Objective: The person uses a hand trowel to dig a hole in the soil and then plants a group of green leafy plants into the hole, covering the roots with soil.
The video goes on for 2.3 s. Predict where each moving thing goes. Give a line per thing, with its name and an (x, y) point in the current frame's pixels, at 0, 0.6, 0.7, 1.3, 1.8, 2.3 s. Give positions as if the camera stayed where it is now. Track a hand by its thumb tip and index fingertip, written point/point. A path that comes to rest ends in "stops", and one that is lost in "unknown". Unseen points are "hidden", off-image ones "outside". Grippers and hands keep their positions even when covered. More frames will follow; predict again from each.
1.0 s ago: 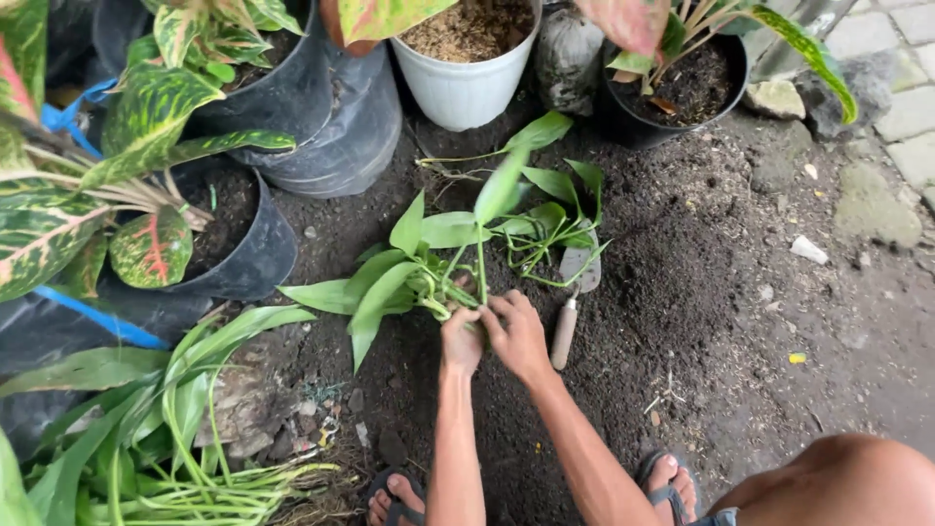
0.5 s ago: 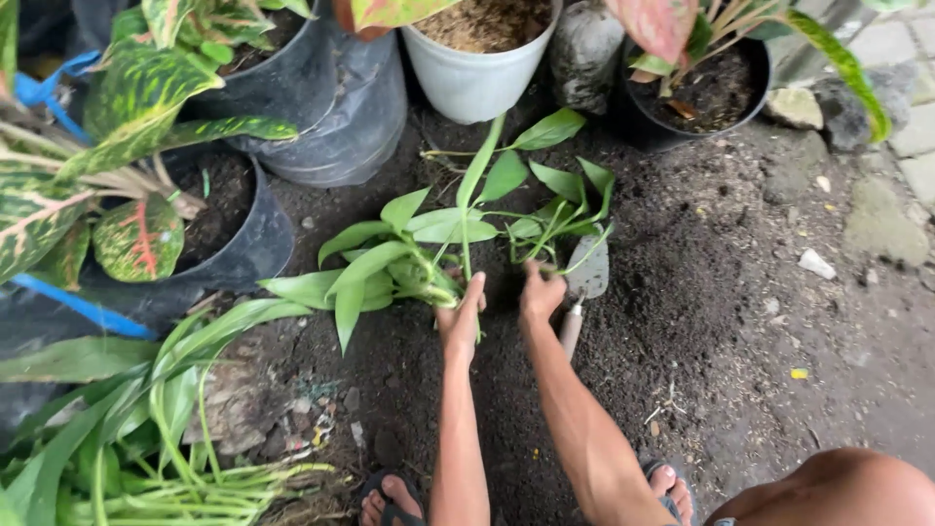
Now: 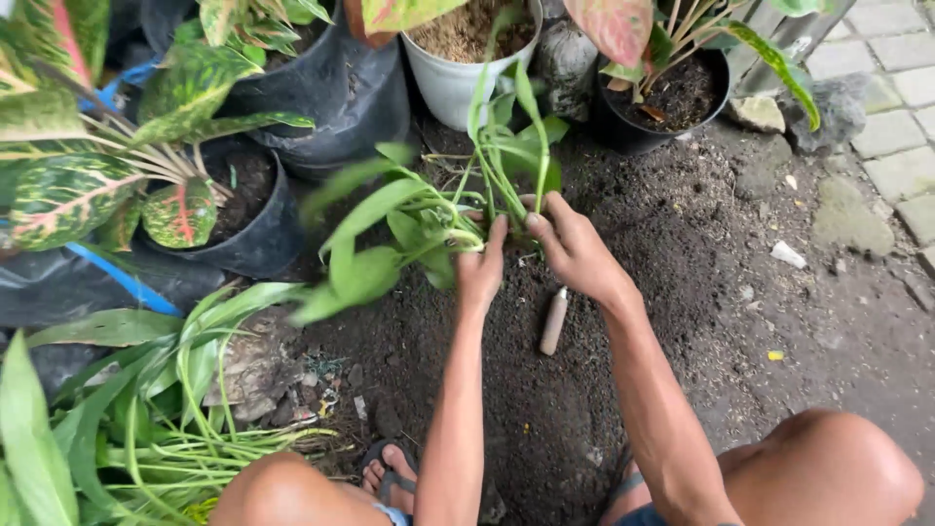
bunch of green leafy plant cuttings: (446, 212) (409, 148) (371, 161) outside hidden outside
left hand: (504, 219)/(491, 212) (529, 198)/(507, 163) (503, 204)/(511, 163) outside unknown
right hand: (520, 211)/(526, 216) (538, 121)/(545, 151) (513, 114)/(534, 151) outside unknown

